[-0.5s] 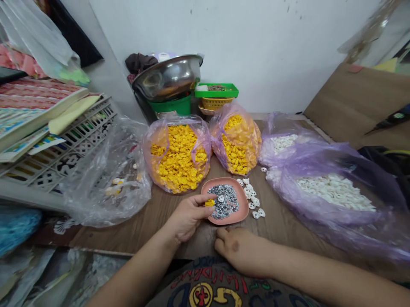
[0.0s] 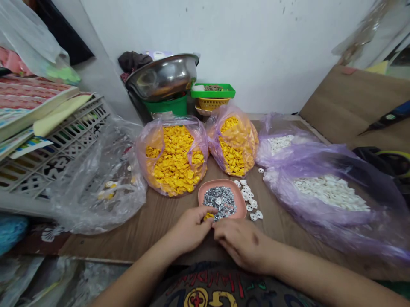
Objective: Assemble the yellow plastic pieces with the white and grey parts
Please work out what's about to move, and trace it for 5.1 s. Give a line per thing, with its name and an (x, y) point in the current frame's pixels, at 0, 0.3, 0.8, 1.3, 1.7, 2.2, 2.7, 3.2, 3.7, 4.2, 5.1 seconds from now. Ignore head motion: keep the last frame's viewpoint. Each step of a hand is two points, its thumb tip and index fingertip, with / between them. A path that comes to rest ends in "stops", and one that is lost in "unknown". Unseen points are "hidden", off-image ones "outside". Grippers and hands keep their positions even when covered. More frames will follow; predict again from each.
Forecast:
yellow plastic shell piece: (209, 217) (222, 208) (221, 207) (220, 207) (219, 206) (215, 203) (219, 206) (215, 202) (212, 200) (214, 203) (215, 205)
yellow plastic shell piece: hidden (241, 214) (240, 221) (223, 213) (222, 213) (235, 197) (228, 201) (224, 201) (223, 199) (217, 203) (218, 202)
left hand: (215, 220)/(220, 212) (228, 215)/(224, 209) (225, 208)/(225, 203) (226, 208)/(227, 205) (225, 206)/(226, 202) (218, 201)/(218, 197) (220, 203)/(221, 199) (216, 202)/(215, 196) (214, 201)/(214, 194) (220, 204)/(217, 197) (219, 204)/(217, 197)
right hand: (221, 238)/(215, 247) (228, 207)/(231, 209) (228, 212)/(228, 216) (226, 205)/(222, 210) (224, 205)/(219, 209) (230, 201)/(230, 188) (231, 201)/(224, 197) (225, 208)/(220, 204) (223, 203)/(220, 196) (221, 207)/(212, 203) (222, 204)/(215, 200)

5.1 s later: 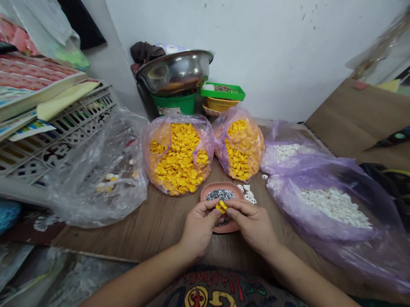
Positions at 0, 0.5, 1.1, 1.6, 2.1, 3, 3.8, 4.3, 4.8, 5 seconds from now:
yellow plastic shell piece: (220, 208) (220, 212) (222, 217) (229, 227) (230, 215) (227, 230) hidden hidden hidden (218, 182)
yellow plastic shell piece: (224, 206) (224, 213) (224, 216) (231, 224) (233, 215) (229, 230) (221, 189) (225, 187) (225, 189) (229, 181)
left hand: (224, 208)/(221, 200) (224, 213)/(220, 204) (226, 222)/(221, 212) (231, 230)/(229, 223) (234, 224)/(228, 210) (233, 220)/(233, 220) (226, 178)/(223, 189) (227, 176)/(226, 184) (225, 179)/(229, 184) (220, 177)/(223, 179)
right hand: (227, 208)/(220, 203) (219, 219)/(217, 208) (229, 218)/(223, 215) (227, 229)/(221, 222) (231, 218)/(230, 216) (226, 224)/(224, 224) (219, 190)/(220, 186) (222, 187)/(224, 185) (218, 198)/(224, 188) (220, 186)/(228, 179)

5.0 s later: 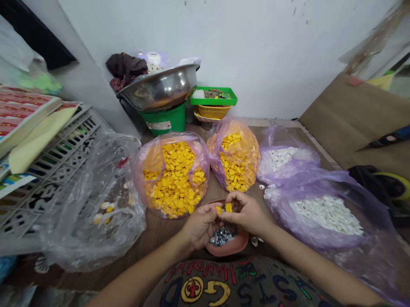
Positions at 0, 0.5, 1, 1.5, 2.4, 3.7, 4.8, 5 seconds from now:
yellow plastic shell piece: (218, 211) (215, 212) (214, 216) (210, 199) (212, 208) (213, 205) (209, 203) (209, 203)
yellow plastic shell piece: (229, 207) hidden hidden hidden hidden (220, 197) (211, 199) (212, 197)
pink dish of grey parts: (225, 232) (225, 232) (224, 228) (219, 209) (215, 210) stops
left hand: (220, 207)/(223, 204) (219, 217)/(221, 211) (214, 211)/(214, 209) (211, 193)/(208, 194) (213, 201)/(212, 204) (211, 199)/(211, 198) (209, 201)/(209, 198) (208, 201)/(208, 196)
right hand: (221, 213)/(228, 205) (232, 211)/(229, 214) (229, 211)/(225, 211) (222, 192)/(221, 195) (211, 201)/(208, 206) (225, 205)/(212, 189) (214, 202)/(208, 197) (216, 200)/(211, 195)

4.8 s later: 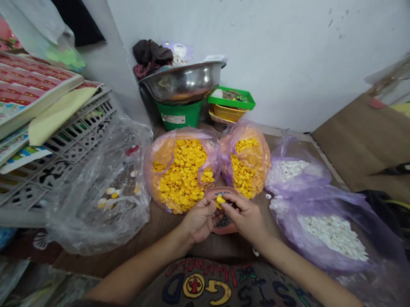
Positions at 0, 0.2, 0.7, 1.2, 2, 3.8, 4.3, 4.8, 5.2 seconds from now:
yellow plastic shell piece: (218, 203) (218, 203) (216, 202) (217, 205) (215, 211) (223, 211) (220, 201) (223, 199) (228, 200)
yellow plastic shell piece: (221, 200) (222, 197) (217, 200) (218, 203) (217, 208) (224, 211) (221, 203) (225, 200) (229, 201)
left hand: (219, 201)/(218, 198) (218, 201)/(217, 196) (217, 202)/(217, 196) (219, 203)/(213, 201) (213, 214)/(211, 204) (224, 205)/(217, 202) (224, 200)/(220, 195) (229, 200)/(224, 194) (234, 202)/(228, 196)
right hand: (224, 203)/(218, 197) (226, 201)/(221, 195) (222, 205)/(214, 201) (222, 204)/(213, 202) (215, 216)/(210, 207) (220, 215)/(216, 206) unknown

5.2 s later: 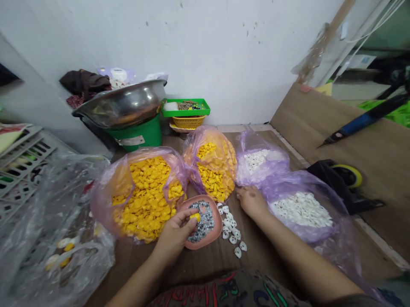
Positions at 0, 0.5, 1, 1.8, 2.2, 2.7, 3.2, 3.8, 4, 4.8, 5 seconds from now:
yellow plastic shell piece: (195, 217) (196, 218) (196, 219) (198, 223) (198, 223) (201, 229) (202, 226) (199, 220) (200, 222) (201, 229) (200, 229)
yellow plastic shell piece: (197, 218) (198, 219) (197, 219) (199, 224) (200, 224) (202, 230) (204, 227) (201, 221) (201, 223) (202, 230) (202, 229)
white plastic cap: hidden hidden (219, 210) (204, 222) (203, 225) (203, 233) (206, 227) hidden hidden hidden hidden
white plastic cap: hidden hidden hidden hidden hidden hidden hidden (280, 203) (280, 199) (219, 219) (212, 223)
left hand: (199, 218)/(196, 212) (201, 219)/(200, 213) (201, 221)/(200, 213) (201, 225)/(202, 217) (201, 226)/(202, 218) (204, 231)/(204, 228) (208, 232)/(205, 224) (206, 223)/(201, 216) (207, 224)/(202, 216) (206, 235)/(202, 222) (206, 236)/(202, 222)
right hand: (240, 195)/(236, 195) (228, 209)/(224, 210) (220, 214)/(218, 216) (203, 228)/(204, 218) (203, 228)/(203, 224) (201, 233)/(206, 236) (205, 231)/(209, 231) (281, 205)/(275, 203) (278, 200)/(275, 195) (219, 224)/(213, 215) (211, 228)/(204, 218)

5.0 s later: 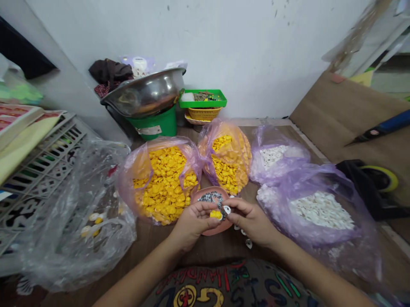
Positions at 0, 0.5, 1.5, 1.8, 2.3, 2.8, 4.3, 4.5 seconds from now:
yellow plastic shell piece: (215, 214) (215, 216) (216, 219) (215, 221) (211, 215) (199, 218) (94, 223) (94, 223)
yellow plastic shell piece: (217, 215) (216, 217) (216, 220) (216, 222) (212, 216) (200, 219) (96, 224) (96, 224)
white plastic cap: (227, 210) (222, 215) (221, 218) (221, 220) (216, 217) (203, 220) (93, 218) (93, 218)
left hand: (221, 221)/(216, 208) (223, 222)/(214, 205) (216, 219)/(220, 214) (214, 221)/(225, 215) (217, 217)/(217, 218) (201, 216)/(200, 215) (173, 197)/(173, 190) (170, 199)/(173, 192)
right hand: (226, 215)/(219, 204) (222, 219)/(214, 209) (221, 220)/(220, 220) (221, 220)/(222, 224) (214, 221)/(207, 212) (210, 233)/(203, 213) (217, 213)/(215, 216) (217, 211)/(216, 215)

